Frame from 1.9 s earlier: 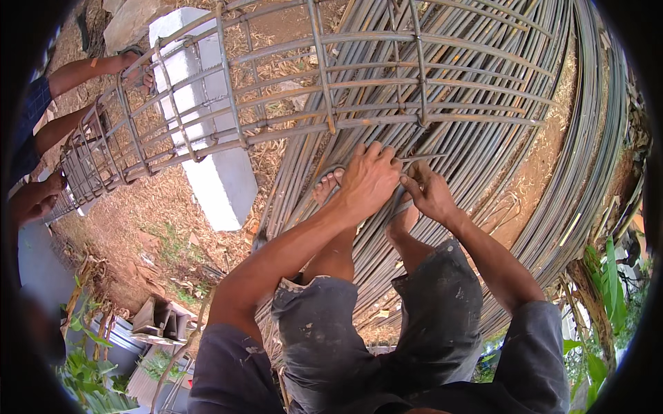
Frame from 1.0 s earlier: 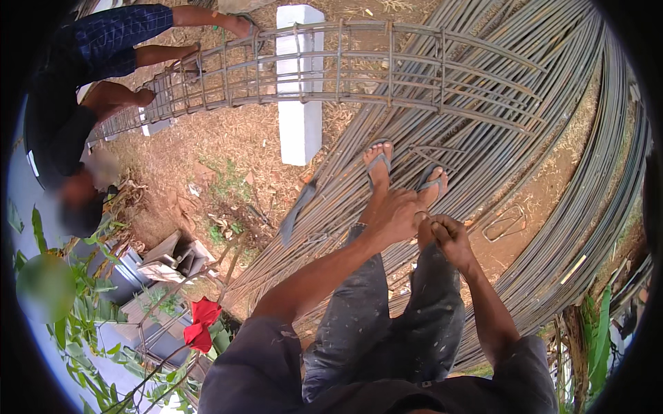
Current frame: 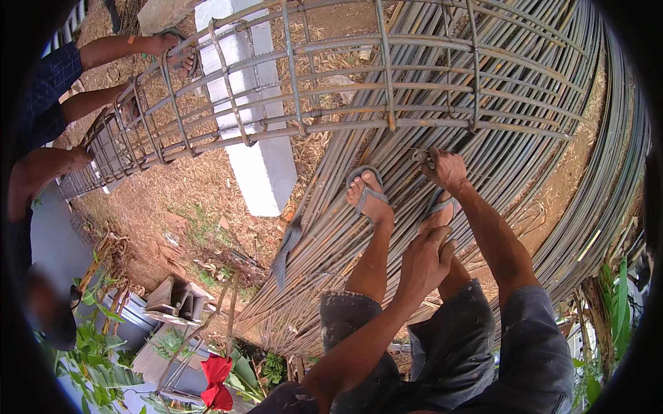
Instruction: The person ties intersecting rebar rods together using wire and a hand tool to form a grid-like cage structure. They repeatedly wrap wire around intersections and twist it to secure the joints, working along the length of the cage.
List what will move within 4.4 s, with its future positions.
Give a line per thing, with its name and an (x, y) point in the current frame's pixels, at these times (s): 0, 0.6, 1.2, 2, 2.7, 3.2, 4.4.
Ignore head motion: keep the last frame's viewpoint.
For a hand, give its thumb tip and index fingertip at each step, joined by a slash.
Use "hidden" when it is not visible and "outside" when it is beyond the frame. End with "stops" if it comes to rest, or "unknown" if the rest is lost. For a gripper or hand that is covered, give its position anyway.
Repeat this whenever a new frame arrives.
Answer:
long metal pincers: (429, 160) (408, 177) (406, 297) (344, 247) (246, 173) stops
thin tie wire strand: hidden hidden hidden hidden (264, 238) (323, 235) (249, 249)
left hand: (453, 241)/(447, 231) (406, 212)/(402, 208) (433, 285)/(407, 246) (310, 328)/(306, 316) (289, 321)/(284, 312) (188, 224)/(192, 219) (189, 130)/(175, 142)
right hand: (425, 165)/(432, 154) (399, 188)/(410, 175) (400, 252)/(404, 249) (340, 214)/(359, 208) (253, 234)/(268, 225) (324, 243)/(324, 234) (250, 252)/(252, 245)

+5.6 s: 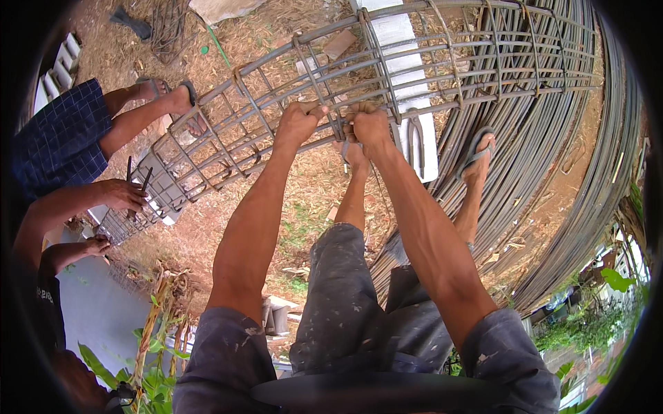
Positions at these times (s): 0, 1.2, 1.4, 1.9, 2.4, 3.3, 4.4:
thin tie wire strand: (350, 128) (338, 117) (338, 122) (339, 119) (330, 130) (330, 118) (344, 119)
left hand: (326, 109)/(320, 110) (319, 123)/(318, 116) (330, 122)/(322, 122) (330, 123)/(326, 124) (326, 139)/(321, 138) (322, 113)/(319, 92) (338, 127)/(342, 111)
right hand: (355, 117)/(347, 111) (347, 121)/(344, 115) (357, 125)/(350, 113) (354, 120)/(354, 121) (338, 122)/(337, 124) (330, 122)/(341, 123) (352, 124)/(351, 122)

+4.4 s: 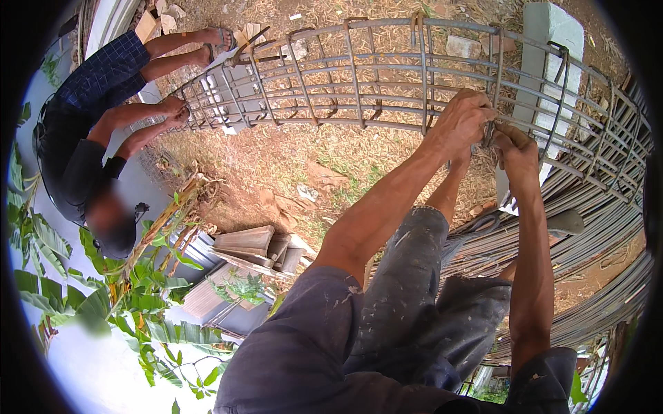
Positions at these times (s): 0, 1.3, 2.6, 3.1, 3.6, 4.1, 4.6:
long metal pincers: hidden hidden (519, 175) (536, 243) (537, 133) (547, 154) (563, 148)
thin tie wire strand: (491, 124) (492, 114) (473, 120) (484, 146) (514, 155) (526, 209) (541, 221)
left hand: (481, 128)/(493, 116) (484, 115)/(479, 92) (471, 117)/(473, 97) (485, 163)/(496, 147) (516, 146)/(507, 138) (508, 129)/(519, 135) (522, 129)/(529, 135)
right hand: (499, 136)/(494, 130) (495, 116)/(502, 118) (506, 184)/(531, 180) (532, 251)/(535, 244) (554, 170)/(542, 120) (541, 175)/(540, 144) (532, 154)/(535, 144)

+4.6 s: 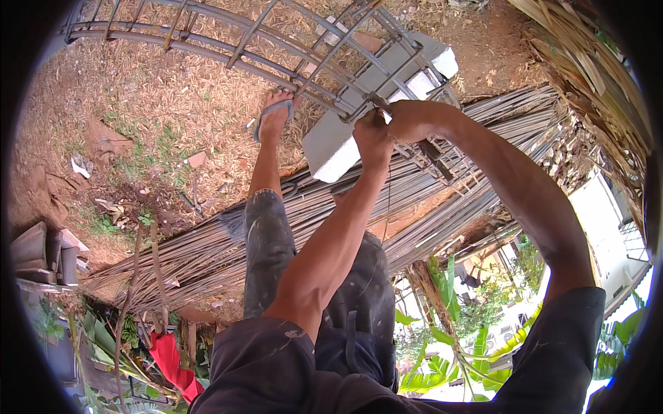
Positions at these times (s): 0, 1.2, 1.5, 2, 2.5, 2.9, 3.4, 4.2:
long metal pincers: (412, 137) (420, 137) (420, 124) (423, 113) (428, 112) (401, 150) (414, 130) (426, 108)
thin tie wire strand: (388, 186) (457, 186) hidden hidden hidden (440, 214) (485, 174) hidden
left hand: (383, 115)/(384, 121) (387, 95)/(402, 101) (386, 95)/(404, 98) (392, 87)/(405, 92) (411, 86)/(408, 92) (390, 106)/(397, 123) (374, 95)/(404, 102) (402, 90)/(408, 93)
right hand: (402, 137)/(395, 129) (434, 147)/(414, 111) (429, 144)/(421, 120) (459, 124)/(438, 89) (458, 123)/(446, 104) (412, 166)/(398, 171) (420, 145)/(423, 140) (459, 123)/(457, 103)

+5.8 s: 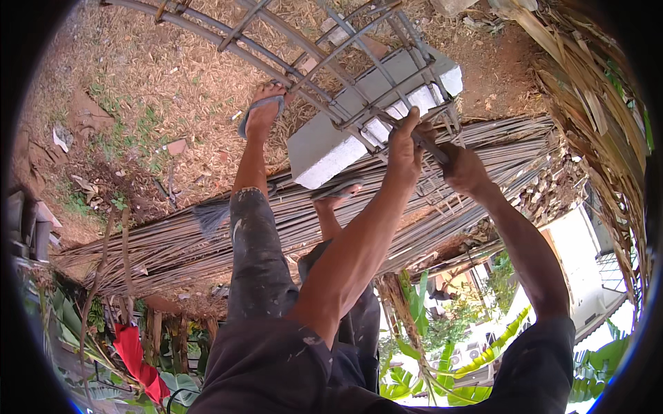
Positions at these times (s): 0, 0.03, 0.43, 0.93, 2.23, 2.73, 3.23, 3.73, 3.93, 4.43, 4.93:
long metal pincers: (423, 141) (415, 143) (406, 135) (363, 152) hidden (398, 96) stops
thin tie wire strand: hidden hidden hidden hidden (355, 195) (366, 224) (404, 232) (401, 223) (410, 202) (417, 173) (422, 180)
left hand: (408, 105)/(415, 116) (406, 112)/(413, 122) (400, 111)/(405, 122) (383, 128)/(373, 141) (377, 208)/(370, 204) (372, 204)/(367, 200) (406, 229)/(395, 224) (413, 214)/(426, 204) (409, 196)/(415, 187) (428, 167)/(422, 160) (427, 179)/(428, 176)
right hand: (438, 154)/(442, 153) (428, 167)/(431, 170) (419, 173)/(436, 146) (350, 196)/(352, 197) (360, 175)/(338, 171) (368, 242)/(367, 231) (403, 244)/(405, 238) (403, 228)/(399, 222) (410, 210)/(406, 203) (419, 180)/(416, 174) (421, 183)/(417, 176)

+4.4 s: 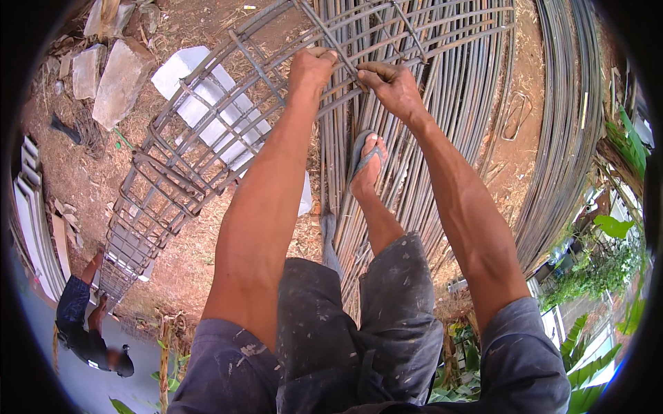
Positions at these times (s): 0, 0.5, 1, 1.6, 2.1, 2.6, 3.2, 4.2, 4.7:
long metal pincers: (169, 174) (169, 174) (169, 174) (169, 174) (169, 174) (180, 160) (229, 226) (410, 49) (422, 76)
thin tie wire strand: (350, 72) (352, 73) (356, 77) (359, 57) hidden hidden hidden (421, 112) hidden
left hand: (336, 53)/(333, 56) (347, 66)/(346, 61) (345, 74)/(339, 60) (351, 66)/(348, 57) (294, 101)/(270, 86) (182, 152)/(160, 156) (237, 242)/(223, 208) (377, 72)/(387, 67) (391, 51)/(407, 54)
right hand: (360, 74)/(362, 68) (359, 77)/(354, 75) (371, 82)/(366, 85) (365, 42)/(368, 41) (396, 124)/(404, 89) (417, 137)/(436, 110) (253, 268)/(263, 235) (461, 46)/(415, 38) (447, 111)/(454, 90)

